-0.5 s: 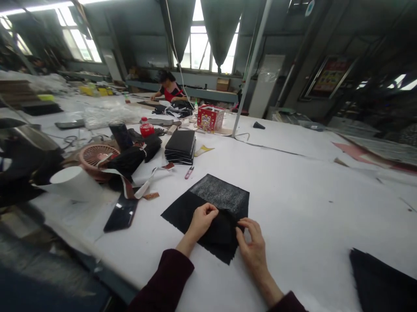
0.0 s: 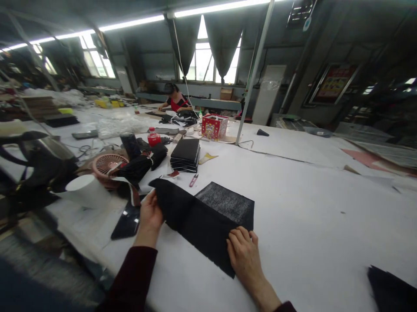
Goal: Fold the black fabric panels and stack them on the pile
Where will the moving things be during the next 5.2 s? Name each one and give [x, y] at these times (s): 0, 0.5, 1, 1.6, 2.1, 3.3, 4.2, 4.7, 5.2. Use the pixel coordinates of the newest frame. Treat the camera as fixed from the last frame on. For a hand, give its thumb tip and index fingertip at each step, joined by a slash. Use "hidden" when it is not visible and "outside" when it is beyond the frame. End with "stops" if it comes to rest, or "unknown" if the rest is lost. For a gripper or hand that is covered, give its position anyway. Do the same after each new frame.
black fabric panel: [192, 241] [171, 249] outside outside outside outside outside outside outside
right hand: [233, 240]/[227, 239] [254, 261]/[244, 251] outside [297, 284]/[297, 284] [294, 279]/[295, 280] [295, 281]/[282, 266] [292, 280]/[285, 262] [296, 280]/[289, 271] [297, 281]/[286, 266]

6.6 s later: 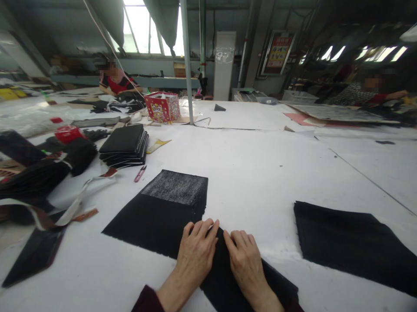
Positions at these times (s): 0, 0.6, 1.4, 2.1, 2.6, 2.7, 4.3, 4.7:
black fabric panel: [231, 276] [238, 289] [243, 302] [247, 303] [249, 303] [248, 304] [330, 299] [367, 251]
left hand: [215, 238]/[221, 223] [217, 250]/[229, 235] [230, 261]/[247, 250] [245, 274]/[262, 264] [255, 284]/[270, 273] [256, 286]/[272, 274] [308, 267]/[312, 270] [342, 216]/[344, 219]
right hand: [232, 242]/[223, 232] [246, 253]/[236, 244] [269, 278]/[256, 266] [291, 298]/[274, 281] [300, 310]/[284, 294] [302, 311]/[286, 295] [387, 310]/[365, 290] [396, 227]/[376, 222]

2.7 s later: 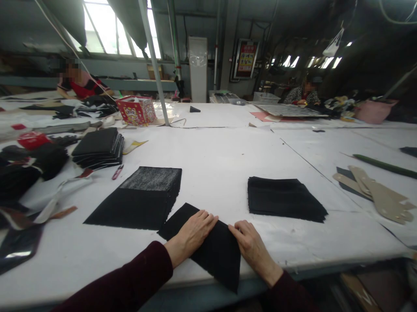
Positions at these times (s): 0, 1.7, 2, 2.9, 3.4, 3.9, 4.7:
black fabric panel: [206, 242] [258, 220] [283, 193] [256, 190] stops
left hand: [209, 227]/[220, 218] [239, 207]/[242, 209] [267, 177]/[268, 179] [153, 198]/[155, 199] [143, 196]/[151, 196] [144, 196]/[149, 197] [141, 197]/[146, 197]
right hand: [235, 233]/[227, 228] [279, 221]/[270, 214] [296, 179]/[288, 179] unknown

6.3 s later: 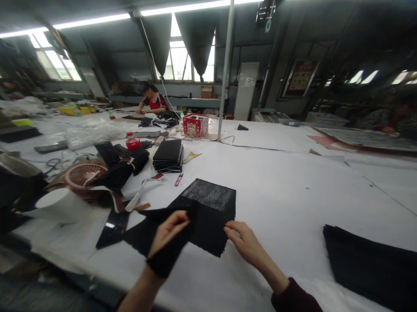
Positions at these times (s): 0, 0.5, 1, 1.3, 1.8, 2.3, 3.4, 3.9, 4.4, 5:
black fabric panel: hidden [267, 305] [276, 301] [279, 297] [275, 287] [271, 282] [266, 279] [279, 306] outside outside
right hand: [226, 227]/[224, 231] [284, 268]/[280, 269] [274, 259]/[271, 255] [273, 255]/[267, 250] [273, 257]/[267, 244] [271, 257]/[263, 243] [270, 256]/[261, 244] [283, 267]/[273, 256] [300, 285]/[286, 271] [318, 306]/[304, 292]

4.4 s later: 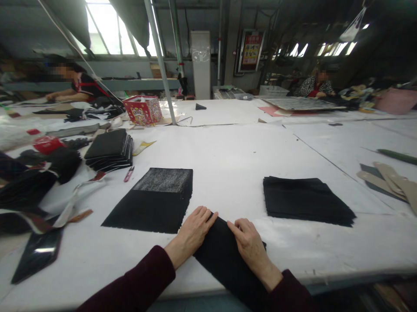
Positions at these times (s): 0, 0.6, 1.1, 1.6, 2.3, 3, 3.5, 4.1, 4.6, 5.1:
black fabric panel: [223, 258] [226, 258] [227, 255] [229, 257] [226, 255] [221, 251] [237, 234] [296, 219] [307, 217] [297, 207]
left hand: [206, 225]/[219, 213] [215, 229]/[231, 221] [225, 235]/[240, 225] [232, 239]/[257, 232] [235, 241]/[262, 239] [205, 219]/[214, 215] [223, 221]/[217, 225] [301, 194]/[295, 192] [291, 184]/[292, 182] [282, 183]/[283, 180]
right hand: [236, 229]/[227, 223] [248, 238]/[239, 233] [259, 246]/[250, 238] [268, 252]/[259, 247] [294, 270]/[280, 263] [264, 254]/[257, 245] [250, 246]/[254, 237] [327, 230]/[311, 217] [347, 209]/[342, 209] [325, 193]/[322, 187]

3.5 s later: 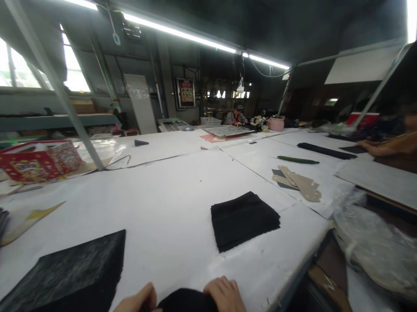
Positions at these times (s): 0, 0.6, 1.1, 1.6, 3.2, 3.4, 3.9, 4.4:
black fabric panel: [188, 303] [232, 253] [244, 241] [239, 229] [225, 222] stops
black fabric panel: [55, 296] [55, 296] [55, 296] [55, 296] [55, 296] outside hidden hidden
left hand: [155, 306]/outside [225, 229]/[223, 226] [221, 215]/[223, 211] [220, 212]/[220, 208] outside outside unknown
right hand: outside/[205, 298] [252, 256]/[243, 243] [263, 223]/[262, 223] [253, 208]/[250, 202] [150, 261]/[153, 252] outside outside outside

